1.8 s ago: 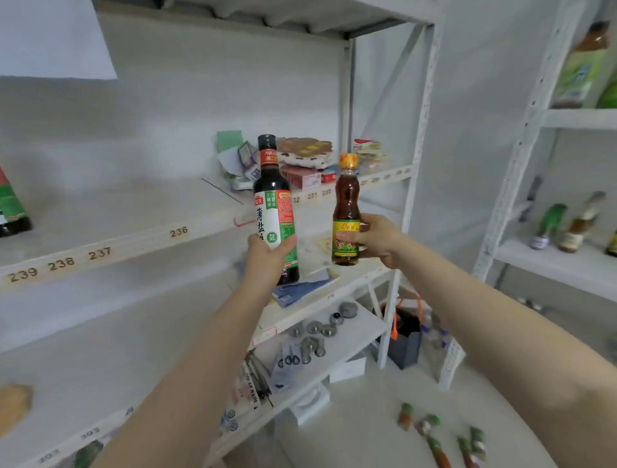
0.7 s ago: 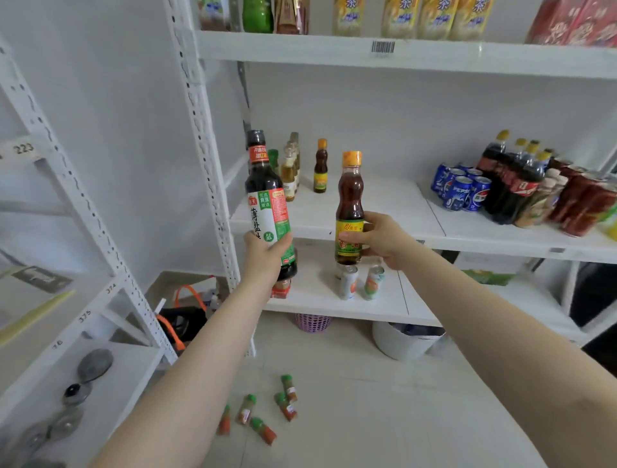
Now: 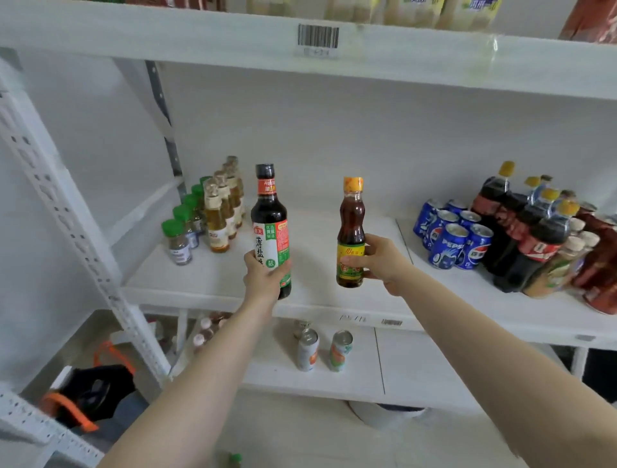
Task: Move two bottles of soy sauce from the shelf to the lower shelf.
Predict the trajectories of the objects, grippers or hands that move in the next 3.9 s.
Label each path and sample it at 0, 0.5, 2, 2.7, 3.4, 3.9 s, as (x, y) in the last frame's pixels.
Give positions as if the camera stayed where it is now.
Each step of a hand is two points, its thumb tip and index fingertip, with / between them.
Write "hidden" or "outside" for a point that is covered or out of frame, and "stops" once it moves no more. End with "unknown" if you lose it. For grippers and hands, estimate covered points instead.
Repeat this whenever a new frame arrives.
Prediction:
soy sauce bottle with white, green and red label: (271, 234) (311, 200) (319, 197) stops
small brown bottle with orange cap: (351, 234) (358, 226) (267, 219) (261, 217) (256, 205) (256, 204)
left hand: (289, 262)/(265, 252) (326, 223)/(306, 213) (256, 239)/(250, 230) (268, 217)/(257, 212) (262, 206)/(254, 203) (262, 206)/(254, 200)
right hand: (341, 262)/(345, 245) (350, 246)/(353, 231) (258, 241)/(267, 224) (277, 230)/(278, 217) (265, 206)/(266, 196) (265, 207)/(265, 194)

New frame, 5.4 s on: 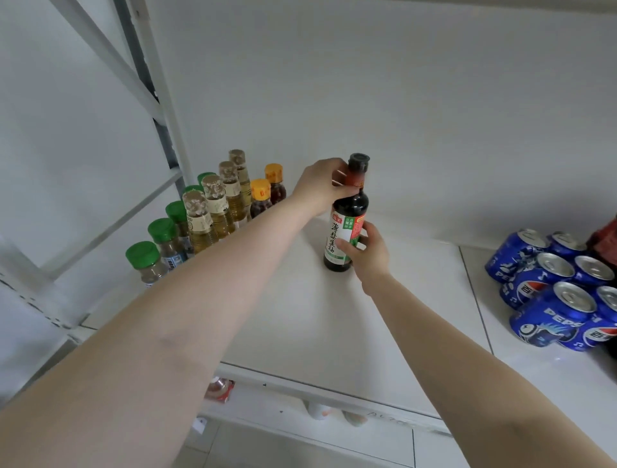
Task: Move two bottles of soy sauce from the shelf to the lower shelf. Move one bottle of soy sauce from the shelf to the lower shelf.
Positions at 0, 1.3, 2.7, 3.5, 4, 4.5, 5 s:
soy sauce bottle with white, green and red label: (346, 217) (319, 202) stops
left hand: (358, 190)/(349, 179) (292, 282)/(283, 228) unknown
right hand: (338, 240)/(354, 223) (326, 294)/(344, 259) unknown

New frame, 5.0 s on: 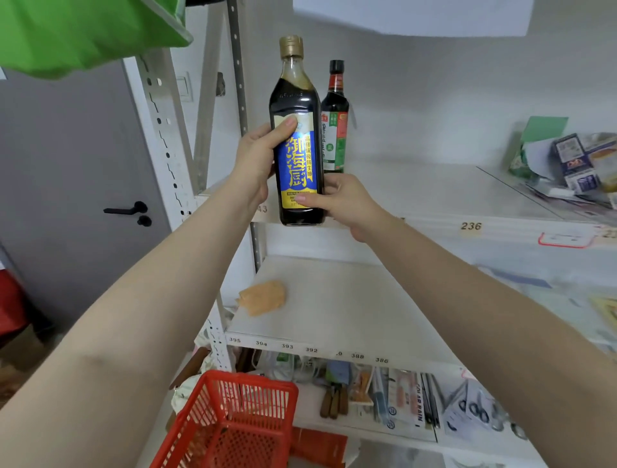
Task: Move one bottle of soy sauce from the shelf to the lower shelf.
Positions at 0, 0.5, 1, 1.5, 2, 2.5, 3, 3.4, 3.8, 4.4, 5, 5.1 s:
large soy sauce bottle with blue label: (297, 138) (548, 352) outside hidden hidden hidden hidden hidden hidden hidden hidden hidden
left hand: (297, 123)/(298, 131) (554, 328)/(524, 320) outside unknown
right hand: (297, 200)/(300, 186) (511, 429)/(501, 393) outside unknown

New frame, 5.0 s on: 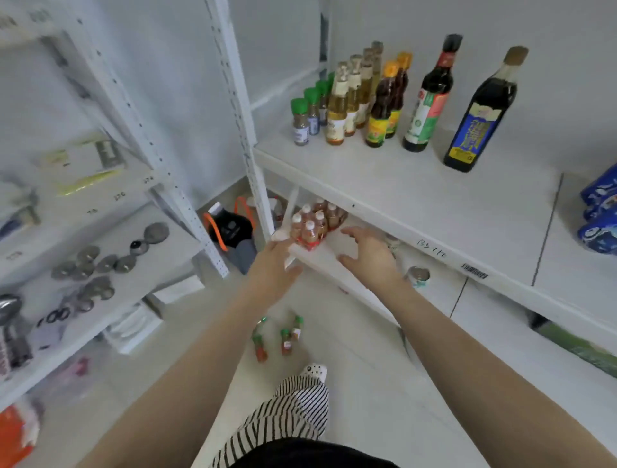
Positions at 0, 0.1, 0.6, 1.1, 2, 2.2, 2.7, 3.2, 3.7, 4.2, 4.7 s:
left hand: (300, 264)/(294, 236) (271, 294)/(263, 264) (76, 467)/(52, 429) outside unknown
right hand: (340, 257)/(342, 230) (309, 284)/(310, 255) (122, 435)/(116, 391) outside unknown

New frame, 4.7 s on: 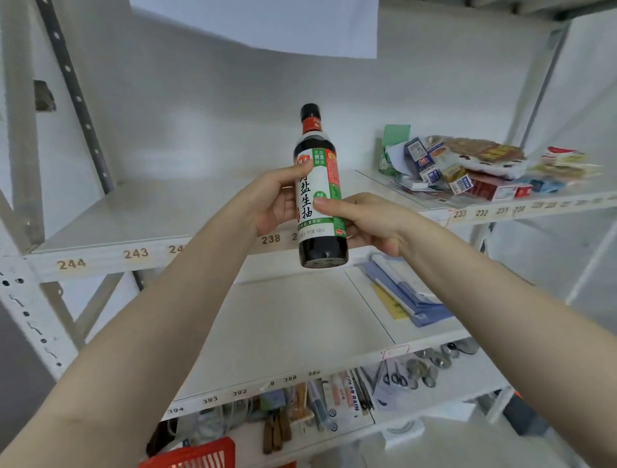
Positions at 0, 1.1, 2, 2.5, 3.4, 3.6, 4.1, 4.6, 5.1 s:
soy sauce bottle with white, green and red label: (317, 188) outside outside outside outside outside outside stops
left hand: (316, 168)/(321, 179) outside outside outside outside outside outside outside outside
right hand: (312, 203)/(313, 217) outside outside outside outside outside outside outside outside

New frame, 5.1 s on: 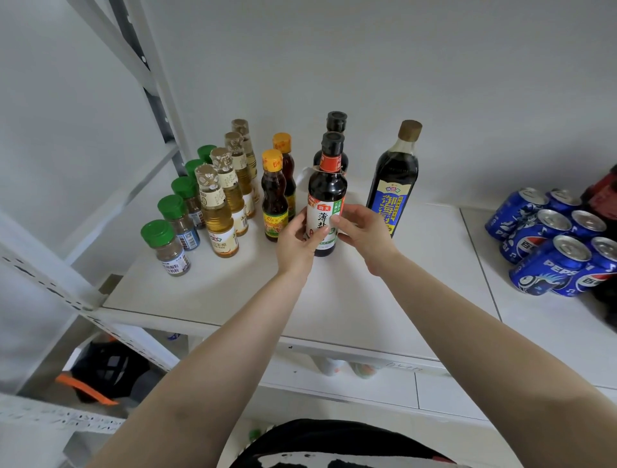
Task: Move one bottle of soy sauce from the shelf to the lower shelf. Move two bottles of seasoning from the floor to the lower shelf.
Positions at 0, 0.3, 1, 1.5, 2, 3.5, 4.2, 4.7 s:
soy sauce bottle with white, green and red label: (325, 198) (325, 197) (322, 215) stops
left hand: (329, 228)/(315, 209) (328, 238)/(302, 221) (268, 425)/(248, 396) outside outside outside outside outside
right hand: (332, 217)/(335, 209) (336, 218)/(339, 214) (315, 371)/(310, 358) outside outside outside outside outside

